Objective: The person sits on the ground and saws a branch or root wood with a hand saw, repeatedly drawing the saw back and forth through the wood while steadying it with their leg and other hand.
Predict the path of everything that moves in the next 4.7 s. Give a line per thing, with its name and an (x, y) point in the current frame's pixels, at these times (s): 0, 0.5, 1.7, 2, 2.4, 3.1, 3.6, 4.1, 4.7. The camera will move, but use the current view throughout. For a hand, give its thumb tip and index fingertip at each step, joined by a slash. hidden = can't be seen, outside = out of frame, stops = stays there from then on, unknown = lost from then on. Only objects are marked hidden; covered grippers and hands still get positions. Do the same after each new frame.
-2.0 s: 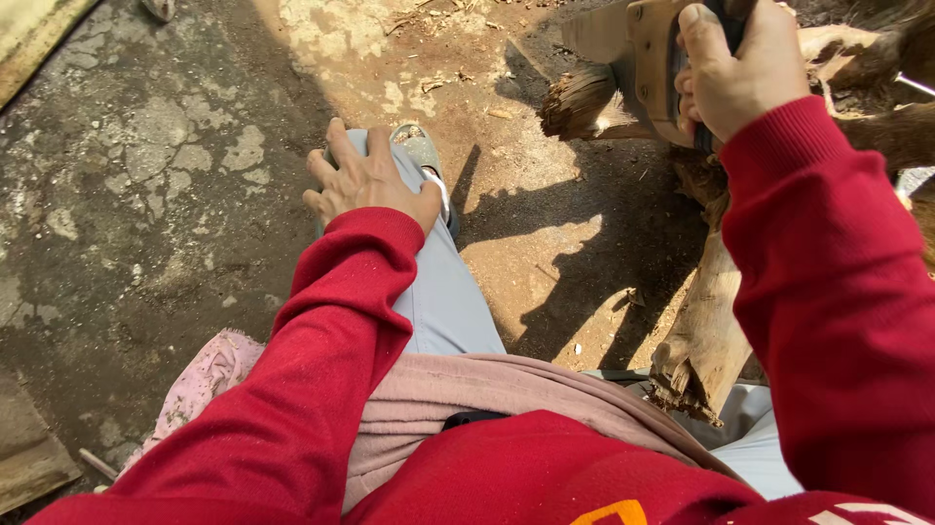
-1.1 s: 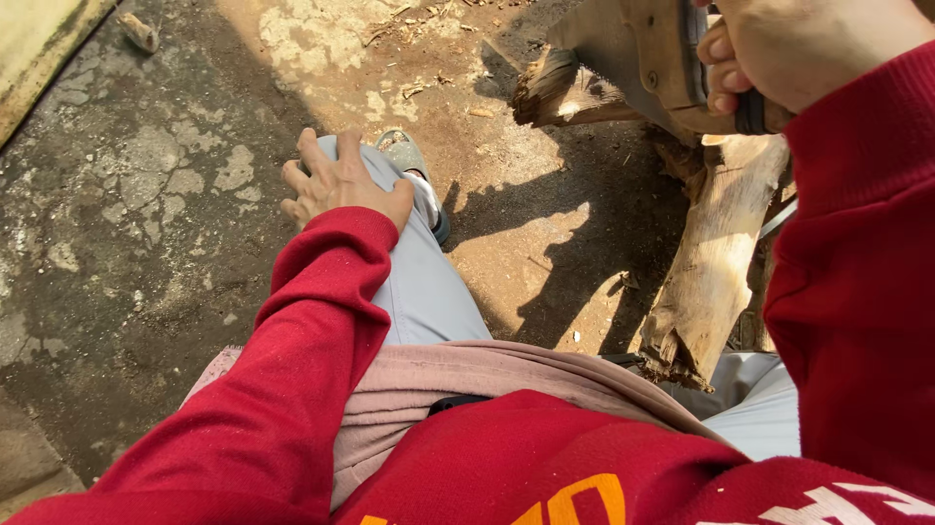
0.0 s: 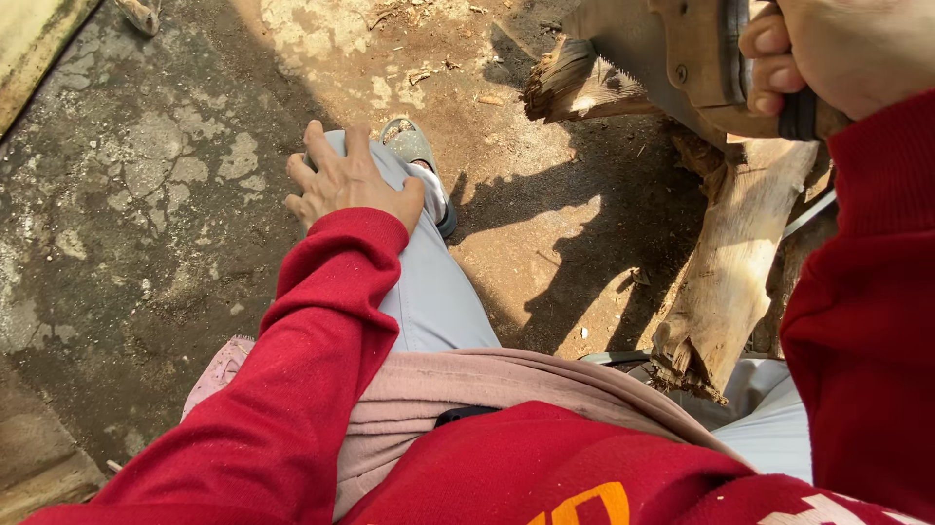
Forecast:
hand saw with wooden handle: (679, 58) (669, 55) (656, 122) (614, 38) (636, 63) (626, 23) (664, 102) (692, 161) (690, 173)
right hand: (749, 31)/(748, 17) outside/(720, 6) (675, 170)/(686, 174) (621, 67)/(638, 59) (645, 86)/(656, 85) (628, 39)/(639, 36) (682, 139)/(689, 142) (731, 231)/(736, 241) (725, 270)/(728, 258)

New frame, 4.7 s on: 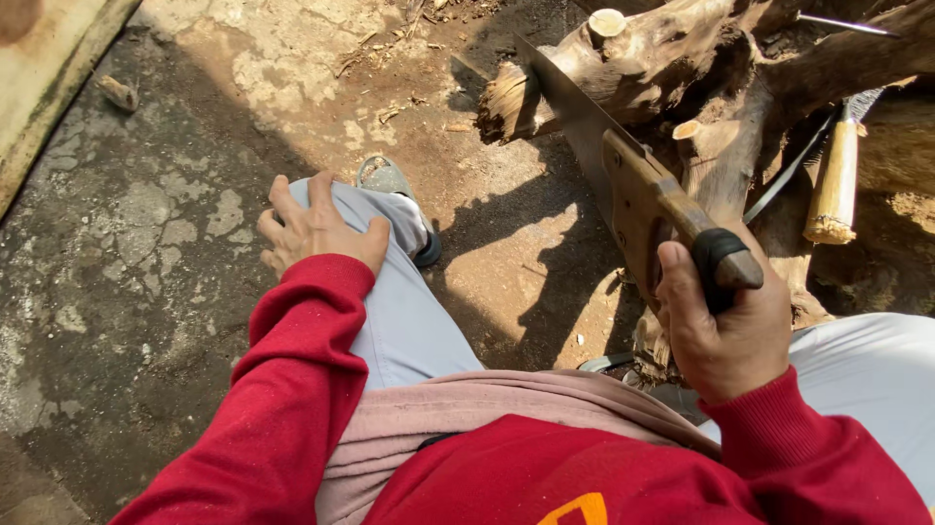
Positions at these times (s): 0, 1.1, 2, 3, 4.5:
hand saw with wooden handle: (627, 179) (596, 156) (582, 109) (616, 164) (564, 50)
right hand: (673, 266)/(677, 255) (627, 239)/(639, 242) (596, 144)/(613, 155) (648, 231)/(659, 234) (568, 39)/(570, 41)

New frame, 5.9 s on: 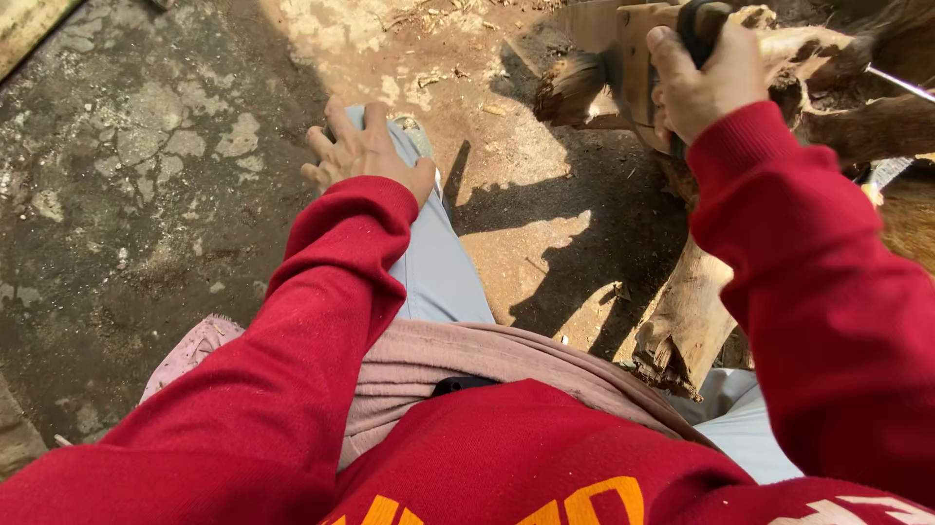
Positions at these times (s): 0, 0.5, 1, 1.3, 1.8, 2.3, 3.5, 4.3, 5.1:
hand saw with wooden handle: (634, 52) (624, 43) (631, 52) (674, 68) (638, 72) (618, 40) (624, 78) (632, 175) (651, 184)
left hand: (421, 166)/(376, 113) (417, 163)/(369, 108) (424, 160)/(374, 108) (423, 162)/(376, 107) (422, 163)/(376, 113) (417, 168)/(373, 114) (408, 182)/(372, 121) stops
right hand: (654, 21)/(659, 41) outside/(646, 21) (671, 0)/(678, 24) (752, 19)/(747, 52) (666, 62)/(667, 73) (633, 54)/(639, 39) (609, 123)/(626, 138) (631, 265)/(637, 248) (652, 260)/(657, 247)

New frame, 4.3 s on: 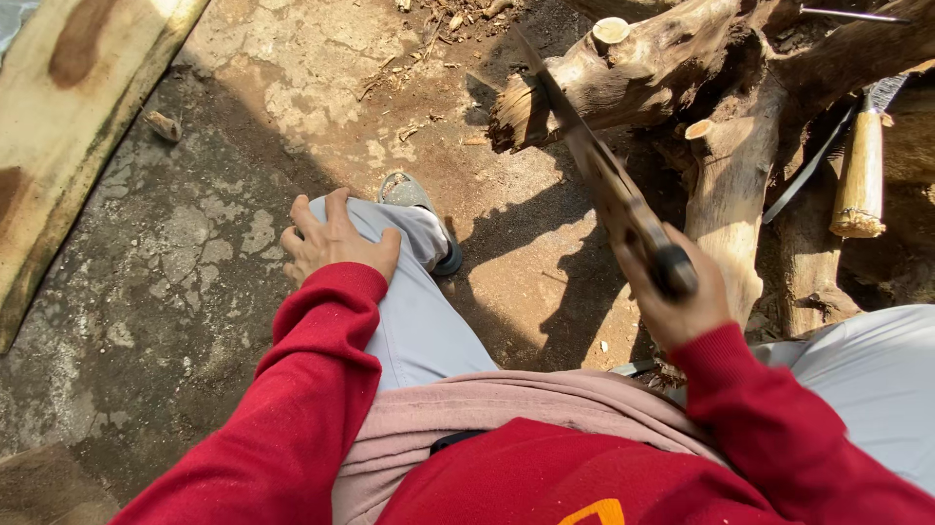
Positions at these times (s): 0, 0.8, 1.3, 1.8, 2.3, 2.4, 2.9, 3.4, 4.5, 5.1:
hand saw with wooden handle: (599, 168) (618, 173) (636, 183) (621, 170) (576, 102) (615, 165) (580, 107) (566, 82) (583, 89) (568, 69)
right hand: (624, 258)/(629, 238) (641, 249)/(646, 233) (659, 263)/(669, 228) (637, 242)/(648, 209) (590, 154)/(598, 136) (633, 235)/(643, 208) (597, 161)/(606, 153) (582, 132)/(598, 100) (597, 122)/(613, 100) (584, 106)/(599, 94)

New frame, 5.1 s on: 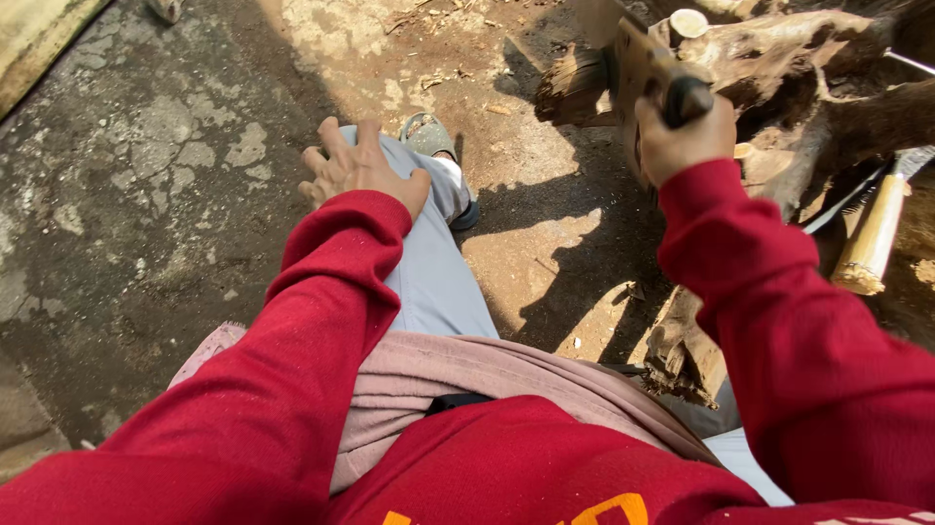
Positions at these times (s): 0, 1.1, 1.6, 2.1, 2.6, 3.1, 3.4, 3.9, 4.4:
hand saw with wooden handle: (634, 64) (657, 112) (681, 168) (682, 185) (656, 124) (636, 75) (671, 152) (688, 195) (669, 164)
right hand: (640, 106)/(655, 99) (671, 170)/(683, 165) (703, 247)/(712, 228) (695, 264)/(707, 250) (668, 196)/(679, 189) (653, 144)/(668, 131) (686, 224)/(695, 214) (702, 281)/(710, 275) (681, 246)/(694, 231)

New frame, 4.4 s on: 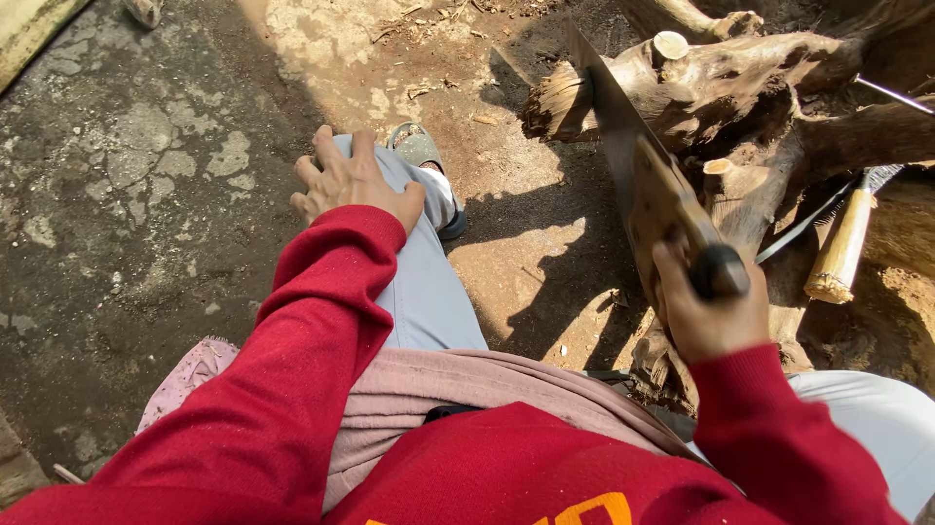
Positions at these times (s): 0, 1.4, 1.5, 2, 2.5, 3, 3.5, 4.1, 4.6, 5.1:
hand saw with wooden handle: (649, 181) (638, 167) (618, 110) (641, 207) (651, 209) (638, 165) (622, 112) (615, 105) (609, 91) (620, 151)
right hand: (661, 260)/(673, 245) (644, 245)/(654, 232) (624, 185)/(635, 182) (645, 289)/(653, 285) (661, 296)/(675, 289) (643, 246)/(651, 239) (621, 185)/(633, 179) (617, 172)/(632, 162) (606, 158)/(625, 133) (627, 219)/(635, 200)

